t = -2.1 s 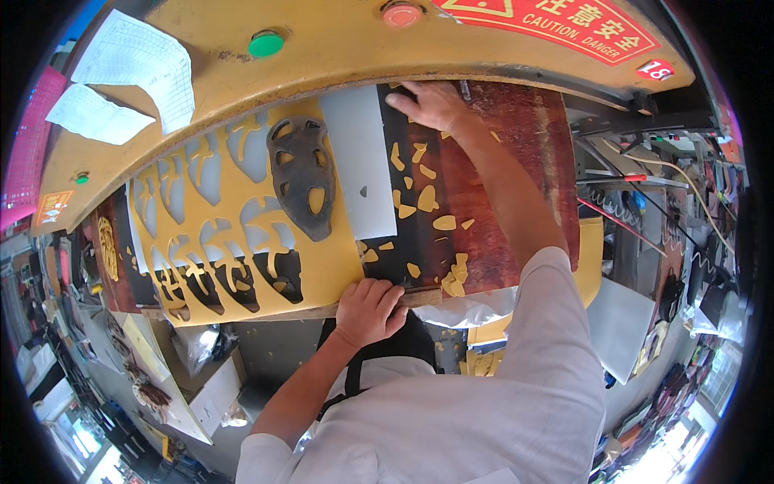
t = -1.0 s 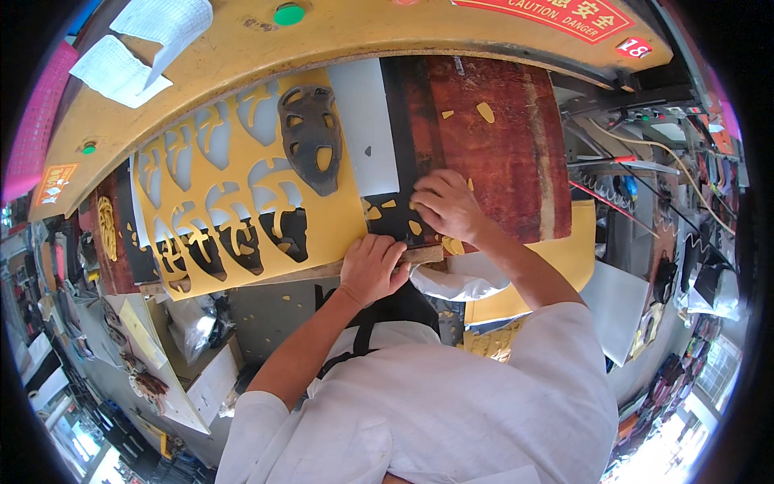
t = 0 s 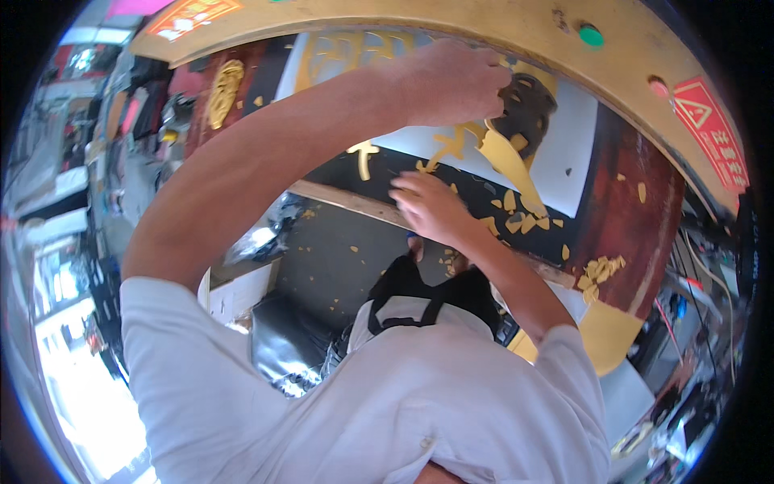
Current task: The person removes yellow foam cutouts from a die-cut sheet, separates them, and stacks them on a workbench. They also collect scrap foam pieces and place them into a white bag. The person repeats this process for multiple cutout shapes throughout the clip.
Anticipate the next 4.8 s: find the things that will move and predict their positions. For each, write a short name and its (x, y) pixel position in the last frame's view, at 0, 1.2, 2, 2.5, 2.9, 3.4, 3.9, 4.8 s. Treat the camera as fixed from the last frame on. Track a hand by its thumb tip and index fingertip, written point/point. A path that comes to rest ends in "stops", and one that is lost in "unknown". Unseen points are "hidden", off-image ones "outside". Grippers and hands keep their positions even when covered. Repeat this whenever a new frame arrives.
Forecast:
yellow die-cut foam sheet: (405, 136) (423, 99) (405, 93) (394, 92) (404, 91) (405, 88) (388, 90) (412, 120)
left hand: (465, 105)/(480, 103) (444, 114)/(437, 109) (449, 120)/(445, 112) (452, 122)/(445, 116) (451, 119)/(445, 114) (451, 116)/(444, 114) (455, 117)/(449, 115) (482, 98)/(479, 89)
right hand: (405, 210)/(396, 197) (462, 214)/(462, 201) (457, 210)/(460, 200) (481, 250)/(485, 246) (488, 186)/(496, 188) (470, 228)/(475, 229) (514, 225)/(519, 221) (427, 202)/(434, 199)

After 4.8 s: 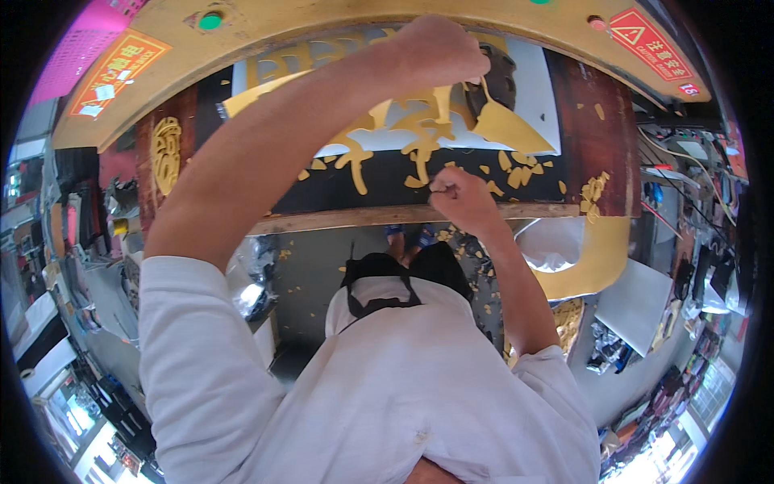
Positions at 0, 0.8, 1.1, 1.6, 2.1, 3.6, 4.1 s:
yellow die-cut foam sheet: (393, 115) (393, 105) (388, 107) (365, 109) (321, 108) (339, 119) (312, 99)
left hand: (460, 74)/(454, 66) (479, 71)/(477, 65) (488, 87)/(490, 84) (478, 92)/(478, 87) (257, 144)/(260, 137) (306, 200)/(278, 171) (233, 91)/(240, 72)
right hand: (431, 190)/(436, 185) (372, 236)/(371, 229) (318, 176)/(322, 171) (324, 196)/(332, 199) (382, 226)/(380, 225) (388, 180)/(378, 183) (288, 209)/(275, 203)

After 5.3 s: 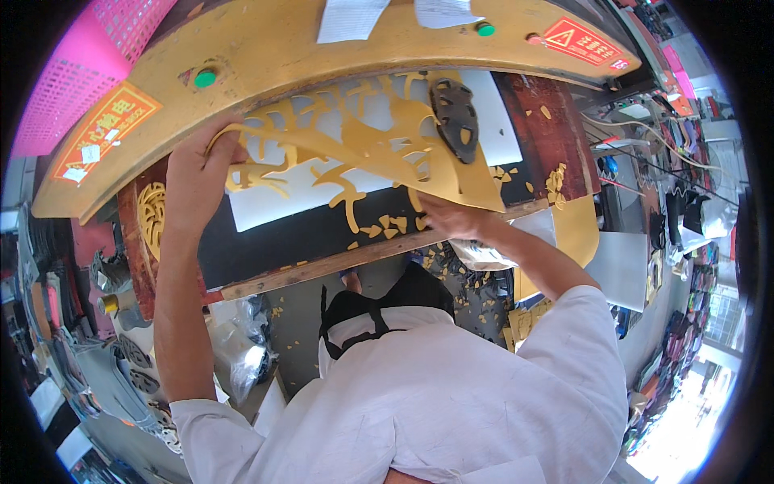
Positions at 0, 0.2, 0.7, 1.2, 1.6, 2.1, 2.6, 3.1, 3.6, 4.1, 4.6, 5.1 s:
yellow die-cut foam sheet: (351, 139) (362, 135) (352, 139) (331, 148) (340, 155) (317, 151) (359, 150) stops
bunch of yellow foam scraps: (555, 184) (555, 184) (555, 184) (555, 184) (547, 179) (534, 183) (541, 178) (544, 224) (538, 223) (538, 223) hidden hidden
left hand: (228, 131)/(237, 119) (212, 117)/(221, 111) (189, 148)/(196, 157) (176, 201)/(181, 207) (209, 218)/(214, 227) (198, 229)/(199, 229) (504, 219)/(505, 199) (522, 207)/(520, 195) (521, 209)/(520, 195) (520, 213)/(519, 197) (558, 208)/(555, 189) (498, 184)/(494, 173)
right hand: (428, 220)/(420, 203) (459, 216)/(456, 202) (446, 233)/(436, 219) (417, 247)/(404, 223) (506, 214)/(500, 198) (472, 227)/(462, 206) (517, 179)/(515, 165) (564, 226)/(564, 215) (563, 212)/(565, 203) (513, 120)/(514, 109) (568, 218)/(567, 213) (509, 201)/(508, 194)

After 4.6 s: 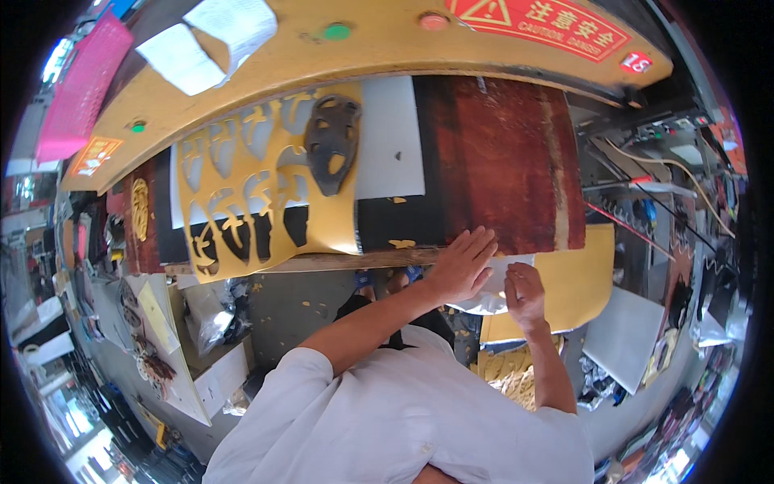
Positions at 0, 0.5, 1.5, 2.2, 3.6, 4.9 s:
dark metal cutting die: (331, 142) (331, 142) (331, 142) (331, 142) (497, 192) (490, 168)
left hand: (484, 262)/(484, 237) (378, 221)/(385, 205) (203, 242)/(197, 236) (186, 251)/(186, 248) (252, 251)/(280, 249) (111, 431)/(118, 448)
right hand: (508, 277)/(506, 270) (416, 240)/(425, 231) (468, 221)/(479, 213) (399, 229)/(403, 233) (525, 186)/(497, 177) (450, 209)/(457, 194)

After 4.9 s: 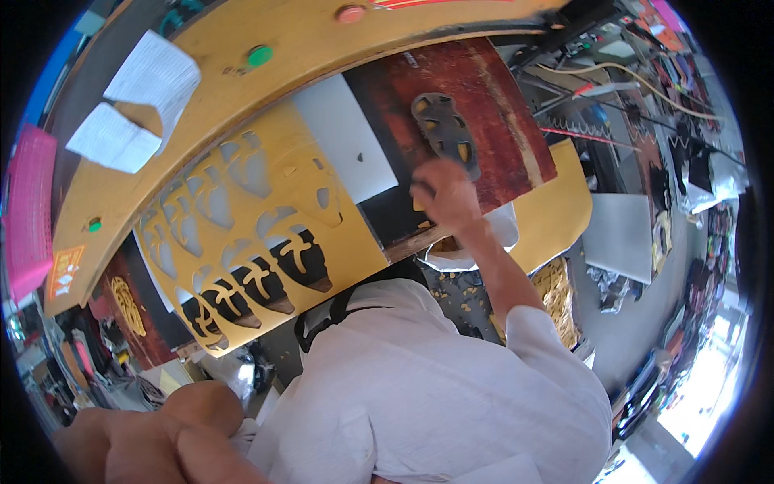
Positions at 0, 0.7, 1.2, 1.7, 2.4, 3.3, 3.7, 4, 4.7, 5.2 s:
yellow die-cut foam sheet: (252, 218) (246, 228) (249, 228) (248, 223) (251, 229) (251, 229) (253, 225) (235, 229) (244, 231) (244, 231)
yellow foam shoe-upper cutout: (308, 181) (296, 178) (309, 172) (233, 150) (300, 199) (319, 201) (348, 145) (341, 161) (313, 165) (330, 147)
left hand: outside (319, 220)/(309, 196) (335, 225)/(322, 189) (218, 154)/(222, 167) (320, 246)/(309, 245) (286, 159)/(291, 160) (286, 146)/(290, 159) (270, 148)/(264, 145) (265, 158)/(272, 170) (288, 137)/(292, 140)
right hand: (423, 186)/(423, 170) (347, 199)/(346, 206) (352, 205)/(347, 205) (347, 193)/(352, 190) (304, 151)/(297, 138) (291, 164)/(309, 163) (358, 119)/(364, 121) (374, 126)/(364, 134) (318, 129)/(312, 139) (343, 115)/(333, 123)

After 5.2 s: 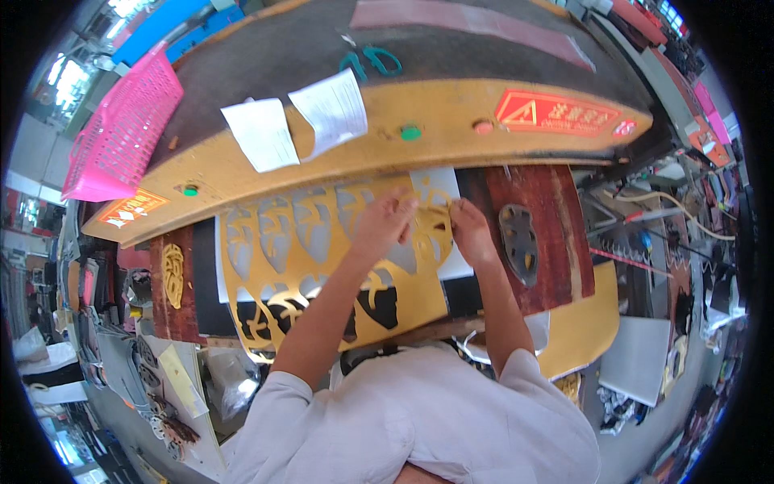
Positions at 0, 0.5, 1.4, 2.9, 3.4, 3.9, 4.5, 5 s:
yellow foam shoe-upper cutout: (433, 227) (417, 240) (431, 225) (401, 262) (322, 311) (256, 314) (239, 325) (211, 304)
left hand: (408, 208)/(407, 210) (417, 219)/(401, 229) (421, 221)/(418, 205) (385, 290)/(392, 297) (306, 310)/(320, 304) (255, 320)/(262, 326) (210, 311)/(221, 313) (201, 322)/(200, 309)
right hand: (452, 205)/(441, 208) (421, 219)/(417, 217) (466, 182)/(457, 184) (428, 223)/(428, 216) (348, 293)/(345, 296) (263, 315)/(267, 307) (259, 306)/(266, 320) (217, 290)/(224, 271)

